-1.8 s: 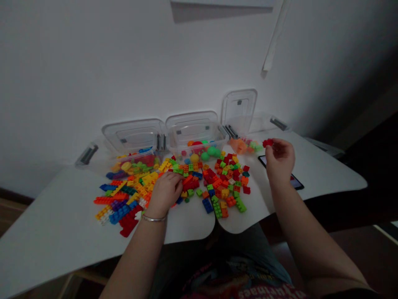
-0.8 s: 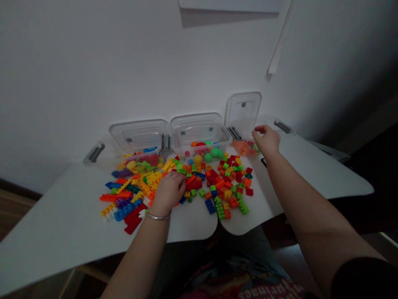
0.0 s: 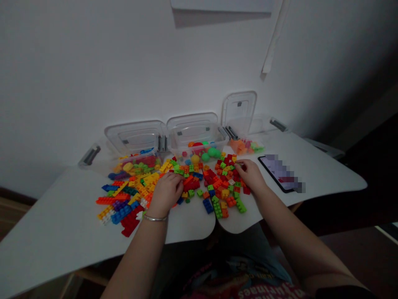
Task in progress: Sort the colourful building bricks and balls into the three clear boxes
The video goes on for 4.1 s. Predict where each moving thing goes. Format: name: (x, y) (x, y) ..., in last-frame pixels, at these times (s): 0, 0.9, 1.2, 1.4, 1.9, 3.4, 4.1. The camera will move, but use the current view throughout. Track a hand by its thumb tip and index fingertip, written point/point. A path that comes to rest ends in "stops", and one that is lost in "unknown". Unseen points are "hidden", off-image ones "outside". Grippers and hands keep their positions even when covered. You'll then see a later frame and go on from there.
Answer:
left hand: (182, 181)/(186, 181) (183, 181)/(186, 180) (188, 179)/(190, 176) (197, 183)/(199, 175) (196, 183)/(198, 178) stops
right hand: (235, 164)/(235, 164) (241, 169)/(239, 165) (242, 166)/(240, 163) (242, 165)/(242, 163) (243, 164)/(245, 160) (259, 136)/(259, 135) (234, 165)/(234, 162)

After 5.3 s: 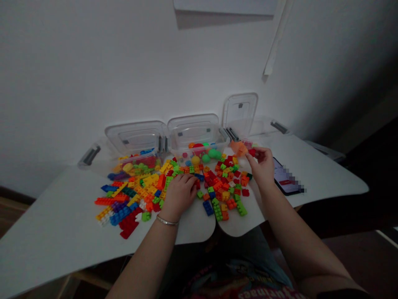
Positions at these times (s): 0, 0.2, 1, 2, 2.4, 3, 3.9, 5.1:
red square brick: (252, 152) (267, 126) hidden hidden hidden hidden hidden hidden
small teal brick: (249, 176) (249, 176) (249, 176) (250, 175) (250, 174) (248, 173) (266, 132) hidden
right hand: (247, 154)/(254, 150) (260, 127)/(268, 120) (252, 132)/(250, 131) (237, 166)/(237, 164) (248, 179)/(239, 172) (245, 176)/(241, 170) (265, 134)/(267, 131) (250, 150)/(250, 149)

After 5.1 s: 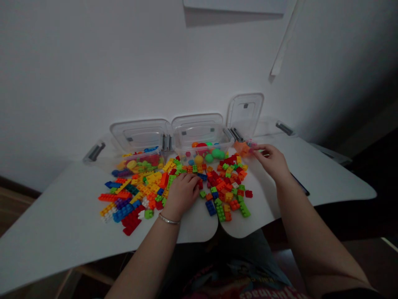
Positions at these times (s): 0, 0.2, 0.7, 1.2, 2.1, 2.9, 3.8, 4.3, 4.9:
small orange brick: (243, 174) (243, 174) (245, 173) (248, 172) (271, 125) hidden hidden hidden hidden
small red brick: (249, 194) (249, 194) (249, 194) (249, 194) (249, 194) (249, 194) (248, 183) (248, 178) (251, 171)
right hand: (254, 151)/(253, 149) (242, 172)/(241, 166) (242, 174)/(239, 170) (242, 174)/(241, 169) (266, 128)/(273, 122) (261, 134)/(261, 130) (240, 169)/(241, 167) (242, 180)/(242, 176) (248, 172)/(250, 166)

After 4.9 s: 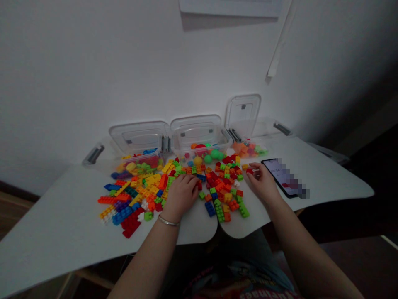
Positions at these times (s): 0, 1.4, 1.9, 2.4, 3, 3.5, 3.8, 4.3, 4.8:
small yellow brick: (245, 167) (245, 167) (245, 167) (245, 166) (250, 167) (270, 137) (268, 128) (258, 138) hidden
right hand: (247, 173)/(249, 166) (257, 135)/(262, 128) (244, 168)/(241, 163) (246, 170)/(239, 164) (247, 169)/(246, 164) (267, 139)/(272, 135) (266, 130)/(269, 127) (261, 136)/(261, 133) (235, 158)/(231, 155)

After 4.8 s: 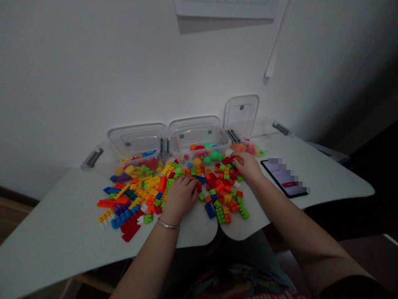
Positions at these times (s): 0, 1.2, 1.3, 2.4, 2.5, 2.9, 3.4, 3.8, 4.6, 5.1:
small yellow brick: hidden hidden hidden (229, 161) (229, 161) (229, 162) (232, 156) (255, 142) hidden hidden
right hand: (234, 159)/(230, 156) (227, 161)/(223, 152) (226, 160)/(222, 153) (231, 160)/(227, 157) (232, 159)/(227, 156) (228, 162)/(228, 161) (229, 158)/(229, 154) (255, 143)/(259, 142) (262, 136)/(263, 135) (248, 160)/(246, 156)

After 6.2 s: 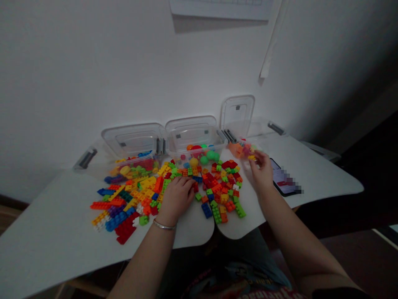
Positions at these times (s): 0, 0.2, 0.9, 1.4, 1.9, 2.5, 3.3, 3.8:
small yellow brick: (252, 158) (259, 153) (258, 131) hidden hidden hidden hidden hidden
red curved brick: (232, 164) (232, 164) (232, 164) (232, 164) (232, 164) (232, 164) (239, 159) (261, 124)
right hand: (249, 160)/(252, 153) (257, 155)/(262, 150) (257, 132)/(256, 128) (256, 134)/(254, 127) (238, 160)/(235, 160) (238, 165)/(234, 165) (239, 162)/(240, 161) (258, 129)/(260, 119)

